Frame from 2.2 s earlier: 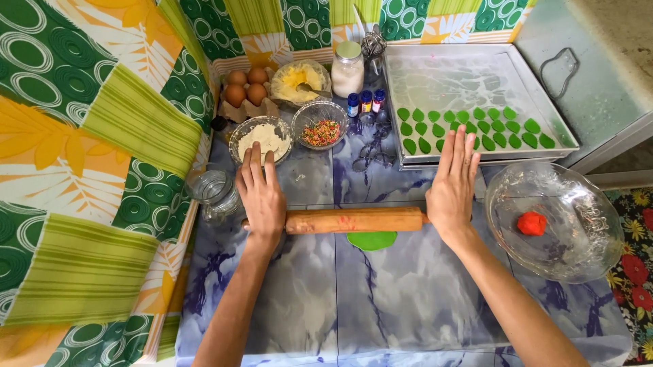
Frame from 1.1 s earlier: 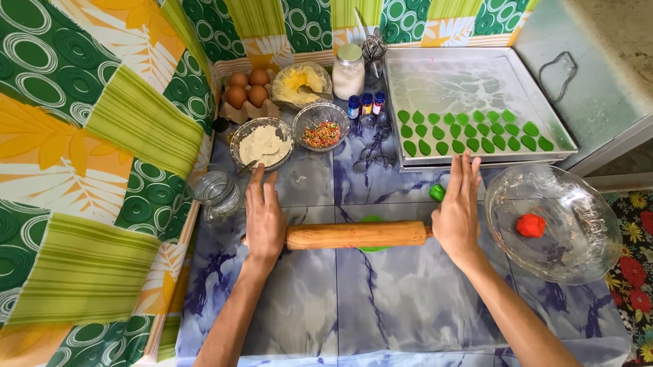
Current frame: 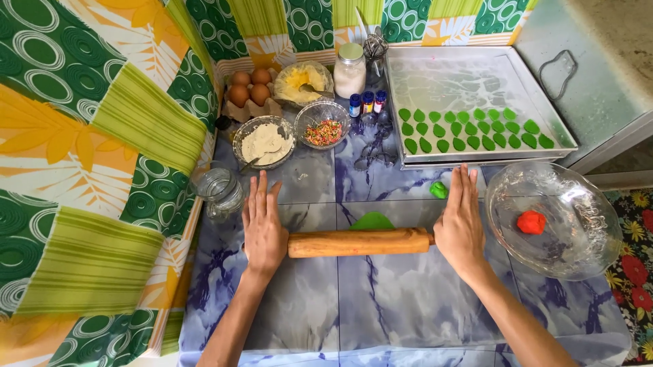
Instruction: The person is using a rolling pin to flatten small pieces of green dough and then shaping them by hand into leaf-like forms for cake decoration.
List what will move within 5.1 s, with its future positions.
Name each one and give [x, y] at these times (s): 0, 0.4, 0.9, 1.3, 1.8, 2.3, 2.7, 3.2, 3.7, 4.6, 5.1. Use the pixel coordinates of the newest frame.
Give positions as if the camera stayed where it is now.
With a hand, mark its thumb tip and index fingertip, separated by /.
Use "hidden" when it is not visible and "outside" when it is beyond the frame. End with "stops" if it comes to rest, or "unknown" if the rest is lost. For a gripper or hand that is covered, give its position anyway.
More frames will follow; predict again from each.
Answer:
wooden rolling pin: [358, 243] [359, 243] [359, 248] [358, 241] [360, 241] [357, 218] [356, 209] [356, 204] [356, 211] [358, 237] [359, 240]
left hand: [268, 220]/[280, 183] [268, 218]/[281, 184] [266, 225]/[280, 193] [267, 213]/[280, 183] [266, 217]/[281, 185] [266, 183]/[285, 150] [268, 170]/[283, 136] [270, 159]/[280, 132] [266, 174]/[281, 141] [265, 217]/[275, 176] [266, 218]/[280, 183]
right hand: [449, 215]/[456, 171] [448, 214]/[455, 172] [450, 221]/[456, 180] [449, 216]/[457, 173] [448, 220]/[456, 172] [442, 190]/[456, 139] [445, 177]/[454, 128] [453, 166]/[456, 121] [447, 179]/[454, 129] [448, 210]/[454, 167] [448, 215]/[453, 173]

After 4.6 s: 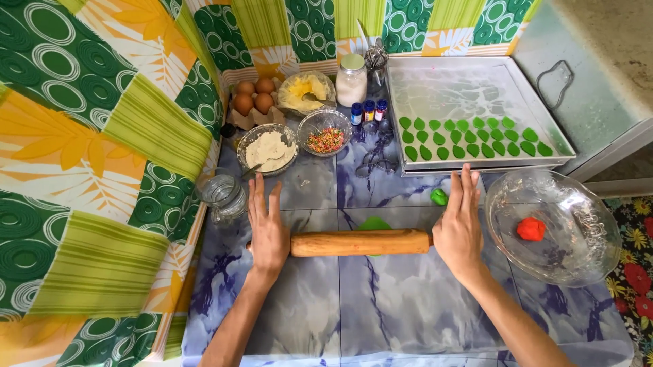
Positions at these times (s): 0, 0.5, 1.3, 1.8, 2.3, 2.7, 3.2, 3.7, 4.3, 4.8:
wooden rolling pin: [359, 243] [360, 246] [360, 241] [361, 252] [361, 248] [362, 250] [360, 227] [358, 216] [358, 215] [358, 207]
left hand: [268, 223]/[278, 183] [269, 223]/[283, 189] [274, 217]/[289, 191] [273, 238]/[293, 212] [275, 228]/[294, 208] [275, 227]/[295, 208] [280, 207]/[295, 183] [281, 188]/[292, 180] [301, 189]/[299, 183] [344, 209]/[334, 192]
right hand: [449, 216]/[454, 174] [448, 221]/[453, 180] [446, 214]/[448, 176] [450, 230]/[447, 192] [450, 227]/[451, 187] [452, 229]/[451, 186] [444, 204]/[453, 156] [443, 187]/[443, 140] [450, 166]/[454, 151] [451, 167]/[453, 153]

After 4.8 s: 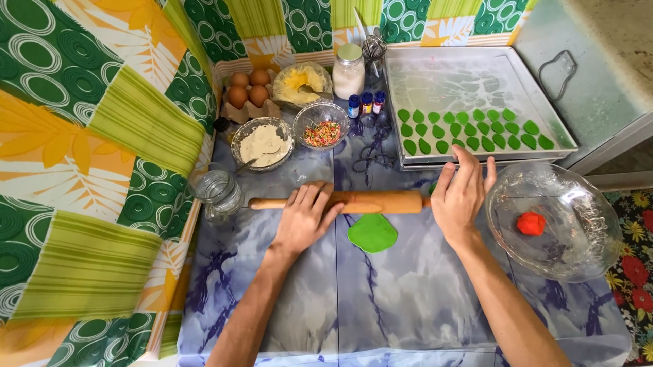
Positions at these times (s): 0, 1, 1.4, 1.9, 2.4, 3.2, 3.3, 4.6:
small metal leaf cutter: [360, 165] [370, 173] [378, 162] [396, 218] [381, 226] [374, 230] stops
left hand: [342, 205]/[332, 187] [336, 198]/[330, 187] [336, 199]/[329, 188] [336, 199]/[329, 188] [337, 198]/[329, 187] [339, 202]/[337, 189] [351, 213]/[348, 209] [357, 246]/[373, 236]
right hand: [452, 161]/[454, 147] [371, 173]/[369, 172] [384, 170]/[385, 174] [389, 223]/[403, 210] [372, 231]/[384, 215] [387, 220]/[388, 216] [390, 219]/[387, 218] [394, 227]/[381, 228]

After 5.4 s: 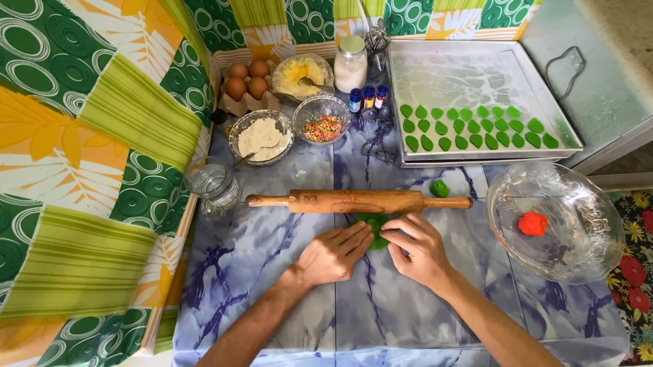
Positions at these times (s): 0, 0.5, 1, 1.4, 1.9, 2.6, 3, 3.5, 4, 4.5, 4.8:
wooden rolling pin: [357, 202] [357, 202] [357, 202] [357, 202] [357, 202] [356, 199] [356, 198] [357, 203] [361, 207] [364, 219] [365, 219]
left hand: [357, 248]/[373, 237] [355, 250]/[371, 240] [357, 250]/[373, 240] [350, 240]/[369, 224] [349, 234]/[369, 224] [316, 206]/[326, 195] [302, 186]/[301, 181] [289, 181]/[287, 187] [290, 184]/[290, 203] [292, 201]/[289, 224] [294, 204]/[290, 226]
right hand: [397, 233]/[383, 240] [395, 234]/[383, 244] [396, 237]/[382, 244] [401, 229]/[382, 222] [395, 231]/[379, 226] [424, 203]/[414, 182] [438, 196]/[431, 176] [433, 193]/[423, 183] [438, 196]/[430, 190] [444, 204]/[437, 204] [442, 203]/[436, 207]

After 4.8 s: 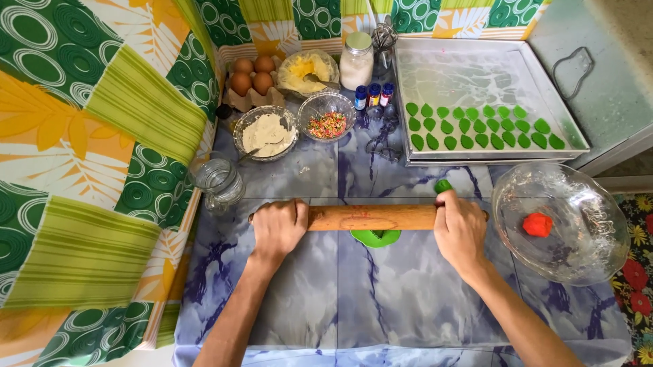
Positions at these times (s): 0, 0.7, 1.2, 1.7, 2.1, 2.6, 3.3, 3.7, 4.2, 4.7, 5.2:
wooden rolling pin: [369, 217] [371, 229] [371, 225] [369, 217] [372, 218] [368, 203] [365, 195] stops
left hand: [298, 202]/[293, 223] [299, 224]/[297, 230] [301, 216]/[295, 229] [300, 204]/[291, 225] [298, 206]/[291, 227] [324, 217]/[298, 193] [324, 209]/[298, 187] [331, 210]/[324, 203] [358, 236]/[360, 223] [354, 240]/[363, 237] [360, 238]/[367, 238]
right hand: [446, 203]/[440, 207] [450, 224]/[443, 221] [448, 217]/[443, 213] [445, 202]/[438, 206] [446, 203]/[438, 202] [442, 196]/[439, 188] [438, 198]/[436, 189] [462, 202]/[456, 184] [430, 215]/[421, 216] [412, 224]/[405, 224] [403, 240]/[381, 232]

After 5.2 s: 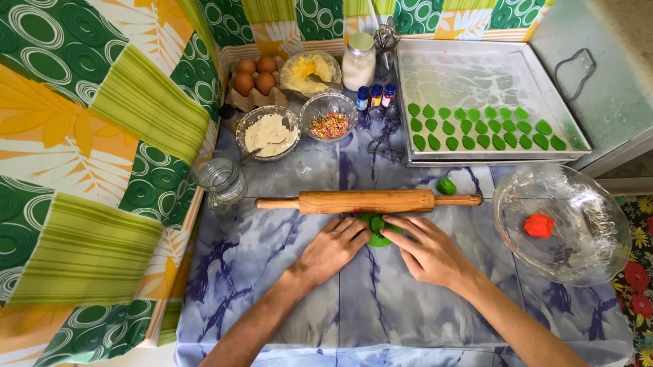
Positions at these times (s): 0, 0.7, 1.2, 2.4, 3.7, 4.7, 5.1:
flattened green dough: [377, 231] [378, 231] [380, 227] [381, 207] [336, 209] [328, 204] [327, 204]
small metal leaf cutter: [377, 225] [377, 225] hidden [378, 210] hidden hidden hidden
left hand: [361, 238]/[368, 237] [363, 232]/[365, 239] [367, 227]/[366, 233] [369, 195]/[368, 193] [354, 199]/[356, 205] [346, 192]/[351, 200] [345, 191]/[350, 198]
right hand: [404, 239]/[382, 232] [411, 243]/[380, 233] [411, 241]/[380, 227] [397, 229]/[399, 210] [391, 226]/[383, 211] [378, 218]/[377, 220] [378, 217]/[378, 222]

